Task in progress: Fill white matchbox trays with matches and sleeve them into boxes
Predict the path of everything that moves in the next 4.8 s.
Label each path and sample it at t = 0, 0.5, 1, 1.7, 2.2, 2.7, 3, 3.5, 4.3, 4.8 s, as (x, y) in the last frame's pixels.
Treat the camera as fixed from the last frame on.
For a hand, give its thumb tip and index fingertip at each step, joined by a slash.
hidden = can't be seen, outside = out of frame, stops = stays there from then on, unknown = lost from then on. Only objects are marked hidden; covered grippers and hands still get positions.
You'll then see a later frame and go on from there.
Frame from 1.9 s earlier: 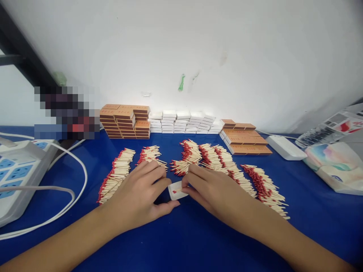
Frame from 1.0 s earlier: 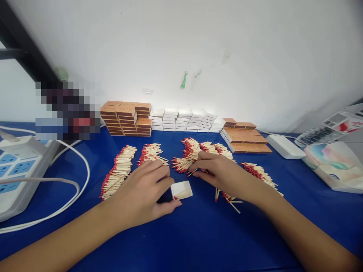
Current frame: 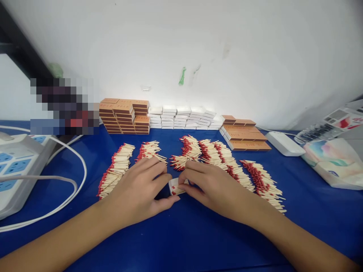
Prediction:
pinch of red-tipped matches: hidden hidden (188, 171) (188, 173) (186, 174) (179, 185) hidden hidden hidden hidden
pinch of red-tipped matches: hidden hidden hidden hidden hidden hidden (188, 169) (187, 170) (183, 174) hidden
right hand: (183, 185)/(184, 188) (193, 165)/(187, 167) (193, 168)/(192, 171) (193, 173)/(199, 178) (191, 173)/(194, 175) (187, 182)/(190, 186) (195, 167)/(194, 169) (190, 167)/(187, 168) (189, 170)/(190, 174) (190, 168)/(186, 171)

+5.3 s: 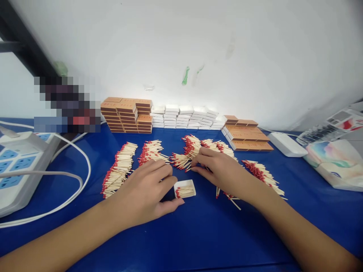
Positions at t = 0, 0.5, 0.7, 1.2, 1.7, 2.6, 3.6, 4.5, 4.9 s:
white matchbox tray: (185, 189) (183, 186) (184, 185) (183, 186) (181, 182) (184, 188) (182, 183) stops
pinch of red-tipped matches: (191, 168) (192, 168) (192, 168) (190, 170) (182, 182) hidden hidden hidden hidden
left hand: (182, 197)/(175, 186) (181, 194)/(174, 184) (181, 194)/(174, 184) (181, 193)/(174, 183) (179, 189)/(171, 182) (182, 195)/(174, 184) stops
right hand: (194, 166)/(193, 169) (197, 166)/(197, 169) (196, 164)/(195, 166) (194, 166)/(196, 170) (189, 173)/(188, 176) (194, 169)/(198, 172) (192, 171)/(194, 175) (195, 168)/(196, 171) (196, 169)/(201, 173)

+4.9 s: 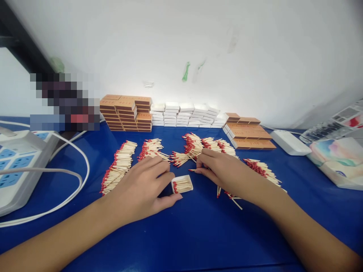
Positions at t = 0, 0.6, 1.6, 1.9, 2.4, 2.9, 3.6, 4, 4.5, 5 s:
white matchbox tray: (182, 184) (183, 185) (183, 185) (183, 185) (183, 185) (183, 184) (183, 185) (184, 187) (185, 190) (185, 190)
pinch of red-tipped matches: hidden hidden hidden hidden (188, 168) (184, 175) (182, 180) hidden hidden hidden
right hand: (197, 167)/(202, 172) (191, 168)/(187, 168) (192, 166)/(184, 163) (192, 166)/(183, 163) (191, 166)/(193, 170) (189, 173)/(191, 176) (186, 180)/(187, 184) (190, 170)/(183, 169) (191, 164)/(182, 161) (191, 165)/(182, 162)

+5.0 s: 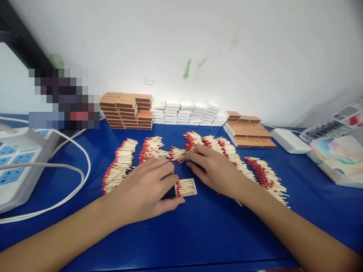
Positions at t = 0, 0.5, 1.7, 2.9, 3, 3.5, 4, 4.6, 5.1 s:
pinch of red-tipped matches: hidden (186, 163) (187, 167) (189, 162) (189, 162) (191, 157) hidden hidden hidden
right hand: (191, 162)/(183, 160) (190, 162)/(187, 164) (191, 165)/(190, 167) (194, 161)/(194, 163) (193, 161)/(194, 164) (195, 156)/(196, 159) (196, 159)/(195, 162) (199, 165)/(204, 167) (200, 170)/(199, 176)

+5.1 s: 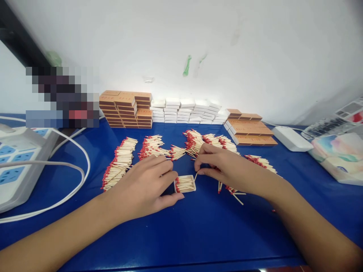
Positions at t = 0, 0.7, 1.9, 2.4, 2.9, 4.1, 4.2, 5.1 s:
red-tipped match: (196, 175) (196, 162) hidden hidden hidden hidden hidden hidden
pinch of red-tipped matches: hidden hidden hidden hidden hidden (180, 160) (181, 161) (185, 166)
right hand: (201, 168)/(199, 174) (203, 161)/(205, 166) (189, 161)/(180, 159) (194, 164)/(200, 166) (196, 163)/(199, 166) (185, 156)/(183, 160) (187, 158)/(187, 162) (189, 162)/(193, 167)

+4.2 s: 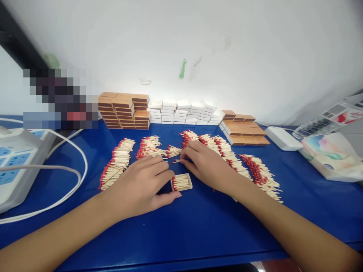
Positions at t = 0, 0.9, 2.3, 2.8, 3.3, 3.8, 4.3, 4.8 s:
pinch of red-tipped matches: hidden hidden (179, 165) (178, 173) hidden hidden hidden hidden
pinch of red-tipped matches: hidden hidden hidden (178, 165) (179, 164) (181, 162) (178, 173) (181, 179)
left hand: (179, 191)/(171, 183) (176, 186)/(169, 177) (180, 195)/(172, 184) (177, 184)/(169, 175) (178, 188)/(170, 178) (177, 186)/(168, 178) (176, 185)/(170, 175) (177, 187)/(171, 176)
right hand: (183, 158)/(183, 162) (184, 162)/(189, 167) (184, 162)/(187, 166) (185, 171)/(188, 174) (186, 164)/(186, 167) (187, 161)/(190, 165) (184, 173)/(187, 178) (186, 170)/(188, 174)

